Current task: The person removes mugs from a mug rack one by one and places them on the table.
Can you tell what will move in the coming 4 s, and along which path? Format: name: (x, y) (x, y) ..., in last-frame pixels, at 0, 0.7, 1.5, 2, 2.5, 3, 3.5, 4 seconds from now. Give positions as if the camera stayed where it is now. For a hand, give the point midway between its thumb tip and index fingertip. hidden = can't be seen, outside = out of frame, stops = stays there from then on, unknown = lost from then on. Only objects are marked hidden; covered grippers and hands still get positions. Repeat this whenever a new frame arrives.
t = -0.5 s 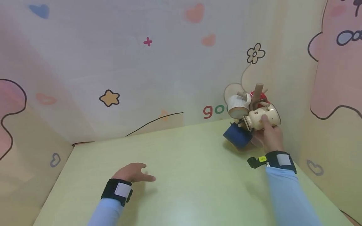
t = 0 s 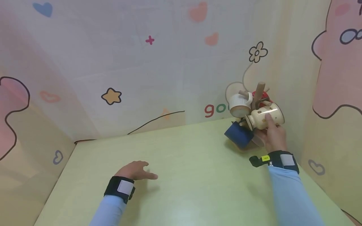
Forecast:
cream spotted mug with brown handle: (265, 117) (270, 119) (242, 128) (208, 143) (185, 158) (183, 160) (178, 158) (150, 154)
left hand: (157, 168) (159, 168) (159, 167) (171, 154) (179, 162) (177, 164) (171, 160) (148, 157)
right hand: (264, 114) (267, 116) (241, 124) (208, 138) (188, 153) (186, 155) (188, 154) (200, 164)

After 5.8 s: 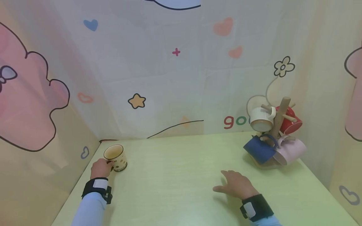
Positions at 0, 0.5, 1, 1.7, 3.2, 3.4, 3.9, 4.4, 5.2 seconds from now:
left hand: (119, 162) (119, 162) (120, 169) (161, 168) (168, 169) (168, 169) (169, 170) (170, 171) (171, 173)

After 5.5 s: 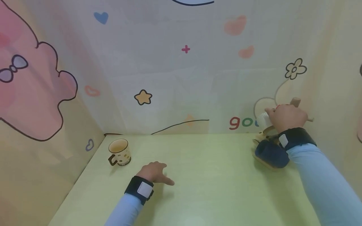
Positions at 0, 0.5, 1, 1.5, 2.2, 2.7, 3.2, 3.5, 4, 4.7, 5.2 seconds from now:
white ribbed mug: (265, 120) (263, 121) (263, 121) (267, 125) (276, 126) stops
right hand: (270, 116) (270, 117) (273, 121) (274, 126) (281, 123) (281, 119) (272, 130) (273, 129) (275, 126) stops

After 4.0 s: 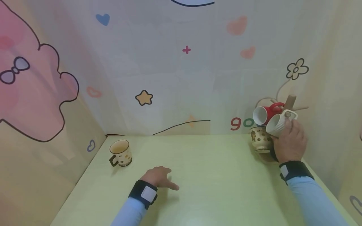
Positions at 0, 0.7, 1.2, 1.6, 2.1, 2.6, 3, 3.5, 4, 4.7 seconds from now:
white ribbed mug: (279, 124) (279, 125) (280, 126) (274, 129) (255, 140) (236, 156) (218, 168) (204, 187) (204, 188) (202, 179)
left hand: (178, 176) (178, 176) (179, 176) (179, 176) (181, 175) (185, 173) (189, 172) (196, 176) (197, 183) (192, 180)
right hand: (276, 127) (276, 127) (277, 129) (272, 132) (254, 140) (236, 151) (219, 161) (206, 177) (207, 176) (212, 168)

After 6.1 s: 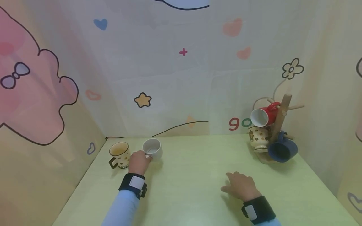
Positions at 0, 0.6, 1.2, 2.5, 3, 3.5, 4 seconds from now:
white ribbed mug: (153, 149) (141, 151) (139, 158) stops
left hand: (154, 156) (143, 156) (140, 160) (140, 160) (144, 168) (156, 167) (169, 168)

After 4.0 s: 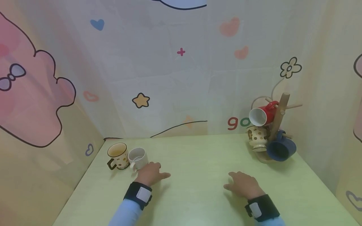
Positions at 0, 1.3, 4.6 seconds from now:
left hand: (168, 168) (175, 172) (176, 178)
right hand: (226, 176) (270, 131) (282, 110)

